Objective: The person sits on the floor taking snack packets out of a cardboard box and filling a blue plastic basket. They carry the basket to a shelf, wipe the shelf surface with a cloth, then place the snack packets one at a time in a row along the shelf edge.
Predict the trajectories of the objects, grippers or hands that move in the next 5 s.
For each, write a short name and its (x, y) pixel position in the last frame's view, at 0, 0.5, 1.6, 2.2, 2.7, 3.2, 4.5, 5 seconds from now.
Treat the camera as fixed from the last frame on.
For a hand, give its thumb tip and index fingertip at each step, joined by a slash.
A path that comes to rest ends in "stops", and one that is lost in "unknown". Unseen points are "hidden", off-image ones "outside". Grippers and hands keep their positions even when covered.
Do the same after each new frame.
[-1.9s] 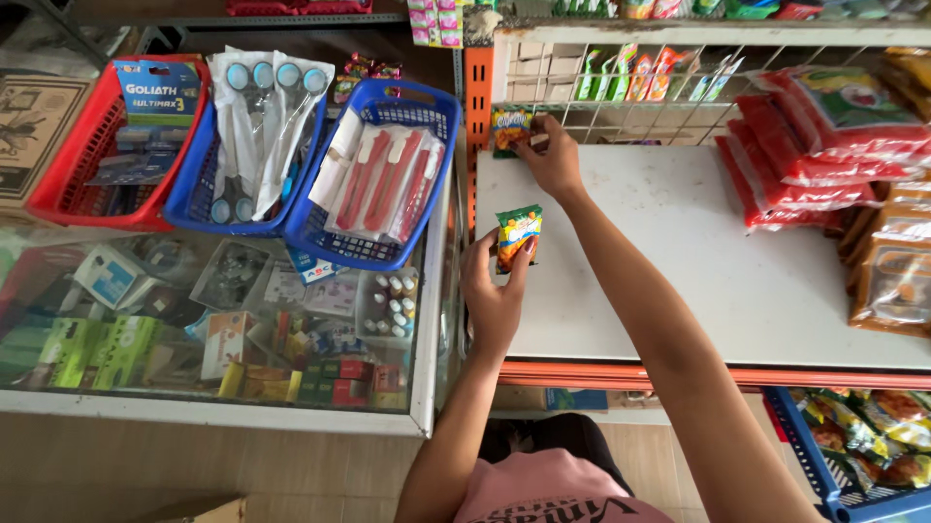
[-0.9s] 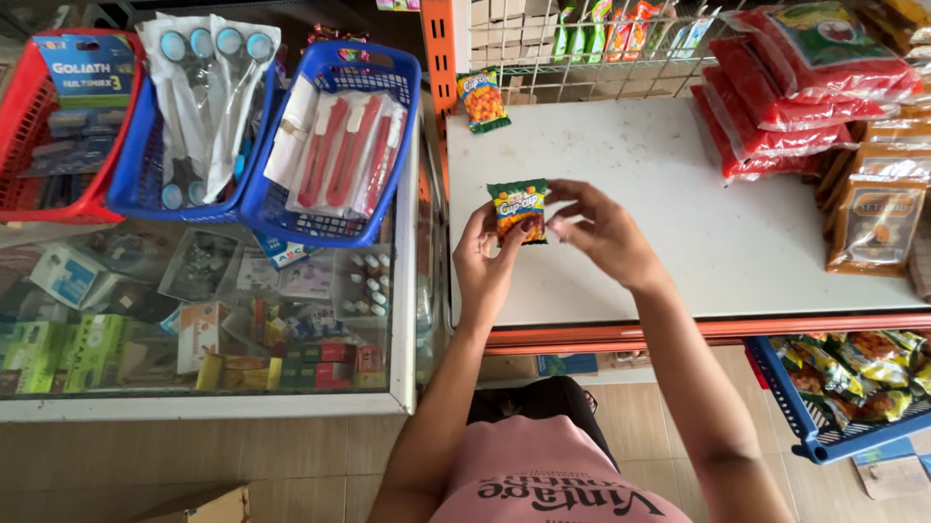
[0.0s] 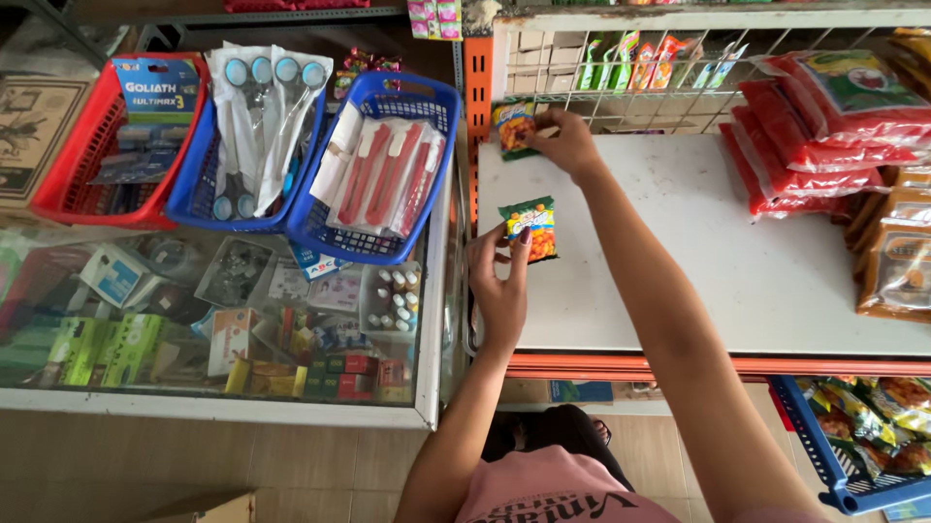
green and yellow snack packet: (514, 128) (510, 116) (515, 104) stops
green and yellow snack packet: (529, 231) (533, 231) (557, 240) (517, 138) (513, 130) (514, 130) hidden hidden
left hand: (524, 241)/(512, 224) (528, 240)/(518, 226) (547, 247)/(538, 228) (547, 246)/(515, 206) (543, 245)/(516, 208) (543, 248)/(519, 212) (894, 466)/(909, 426) (904, 451)/(881, 427)
right hand: (509, 130)/(516, 110) (508, 121)/(522, 96) (573, 253)/(570, 231) (515, 141)/(527, 121) (513, 132)/(521, 120) (512, 139)/(529, 116) (871, 433)/(896, 409) (918, 464)/(902, 437)

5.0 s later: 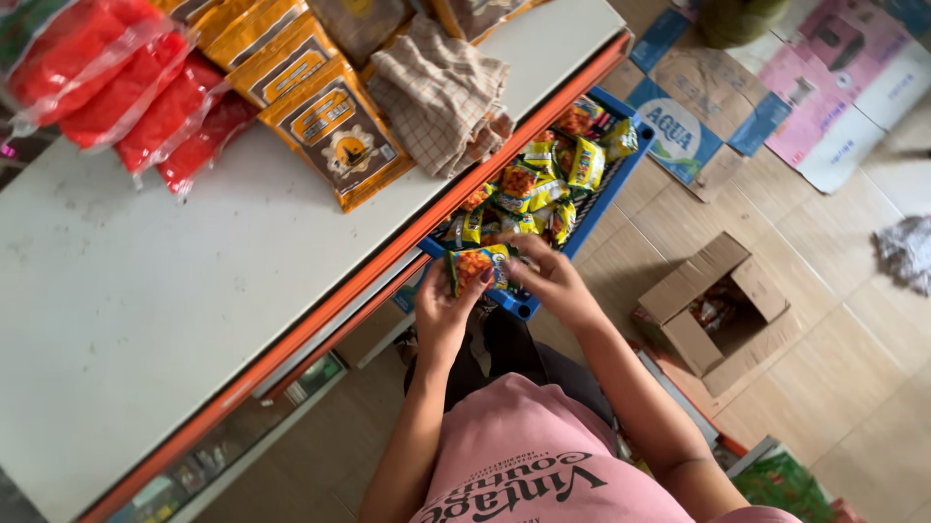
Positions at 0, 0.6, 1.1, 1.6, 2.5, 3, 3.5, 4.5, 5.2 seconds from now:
green and yellow snack packet: (479, 269) (467, 269) (475, 255) (325, 299) outside outside outside (181, 362) outside
green and yellow snack packet: hidden (531, 183) (560, 223) (414, 252) (51, 296) outside outside outside outside
left hand: (483, 277)/(472, 259) (474, 275)/(459, 262) (482, 266)/(465, 248) (335, 311)/(313, 287) outside outside outside (175, 382)/(159, 345) outside
right hand: (511, 268)/(501, 246) (516, 187)/(544, 170) (576, 235)/(577, 197) (431, 266)/(429, 224) (72, 320)/(56, 279) outside outside (239, 371)/(234, 339) outside

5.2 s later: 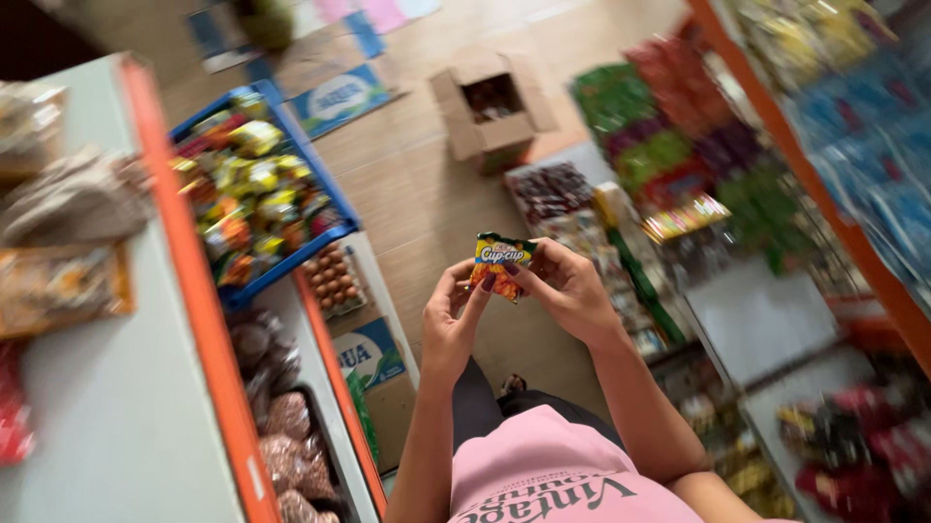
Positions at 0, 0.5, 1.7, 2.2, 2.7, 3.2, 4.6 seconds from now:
green and yellow snack packet: (502, 266) (706, 343) (836, 458) (793, 396) (633, 327) (412, 323) outside
left hand: (486, 283)/(483, 263) (691, 344)/(691, 335) (819, 445)/(821, 439) (792, 378)/(790, 370) (613, 312)/(617, 298) (380, 319)/(386, 315) outside
right hand: (519, 272)/(513, 258) (728, 360)/(732, 342) (825, 490)/(855, 484) (787, 431)/(807, 410) (641, 340)/(641, 311) (432, 328)/(414, 298) outside

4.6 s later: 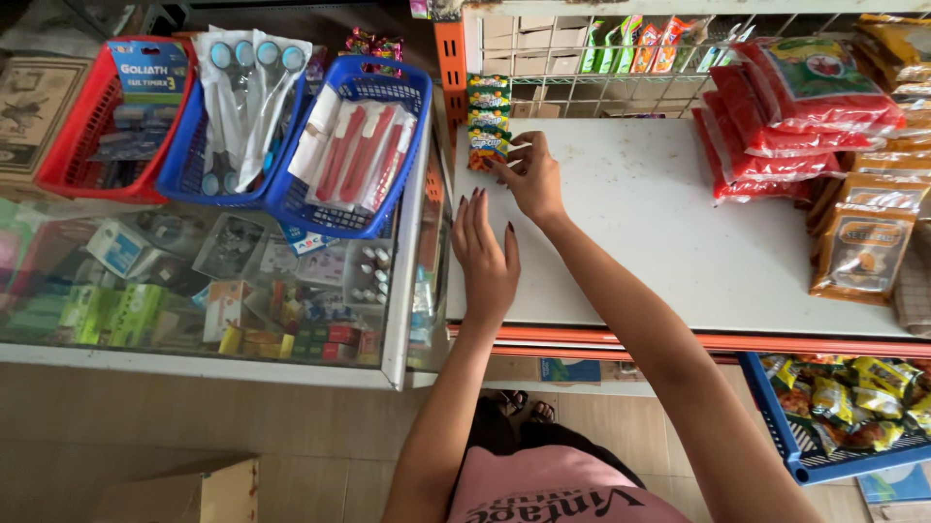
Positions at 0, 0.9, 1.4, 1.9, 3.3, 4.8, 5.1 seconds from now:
left hand: (507, 226)/(482, 192) (507, 223)/(487, 189) (512, 225)/(494, 193) (509, 226)/(490, 194) (512, 230)/(493, 197) (859, 435)/(875, 411) (832, 427)/(861, 404)
right hand: (488, 158)/(512, 134) (488, 151)/(496, 139) (486, 150)/(497, 136) (484, 148)/(490, 141) (497, 160)/(506, 149) (922, 483)/outside outside

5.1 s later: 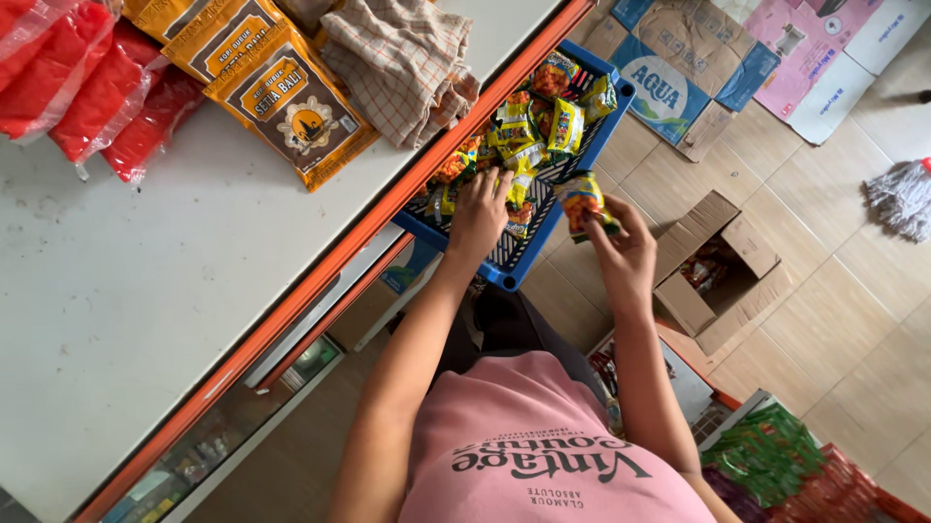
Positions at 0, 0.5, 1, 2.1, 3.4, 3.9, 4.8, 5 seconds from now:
green and yellow snack packet: (585, 206) (568, 206) (329, 277) outside outside stops
green and yellow snack packet: hidden (494, 208) (232, 316) outside outside outside outside outside
left hand: (507, 206)/(509, 169) (481, 205)/(485, 177) (269, 321)/(242, 278) outside outside outside outside outside
right hand: (590, 223)/(599, 200) (589, 216)/(580, 181) (336, 300)/(325, 254) outside outside outside outside outside

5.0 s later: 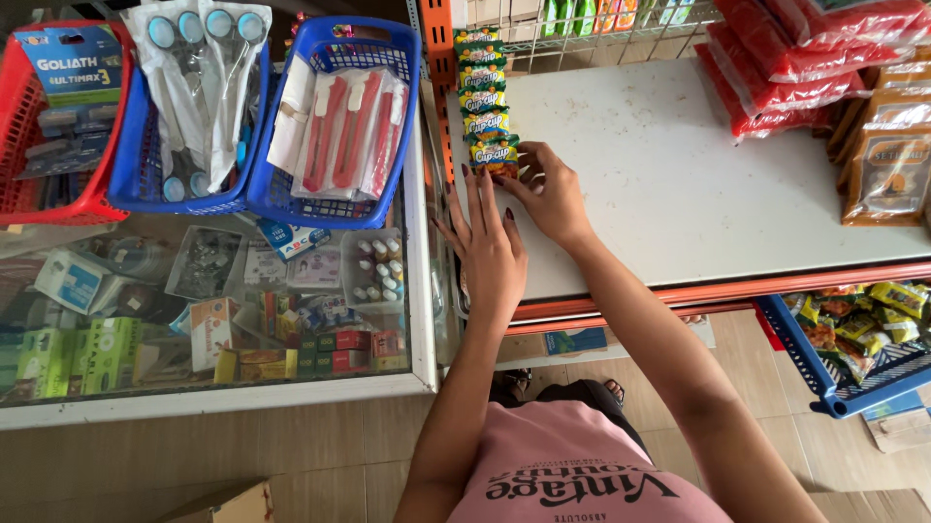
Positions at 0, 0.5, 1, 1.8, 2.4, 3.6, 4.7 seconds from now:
green and yellow snack packet: hidden hidden hidden hidden (900, 354) outside (746, 251)
green and yellow snack packet: hidden hidden hidden outside outside outside (790, 271)
right hand: (505, 182)/(519, 151) (511, 179)/(523, 148) (515, 195)/(535, 147) (890, 375)/(919, 370) (927, 347)/(922, 337) outside (845, 277)/(819, 248)

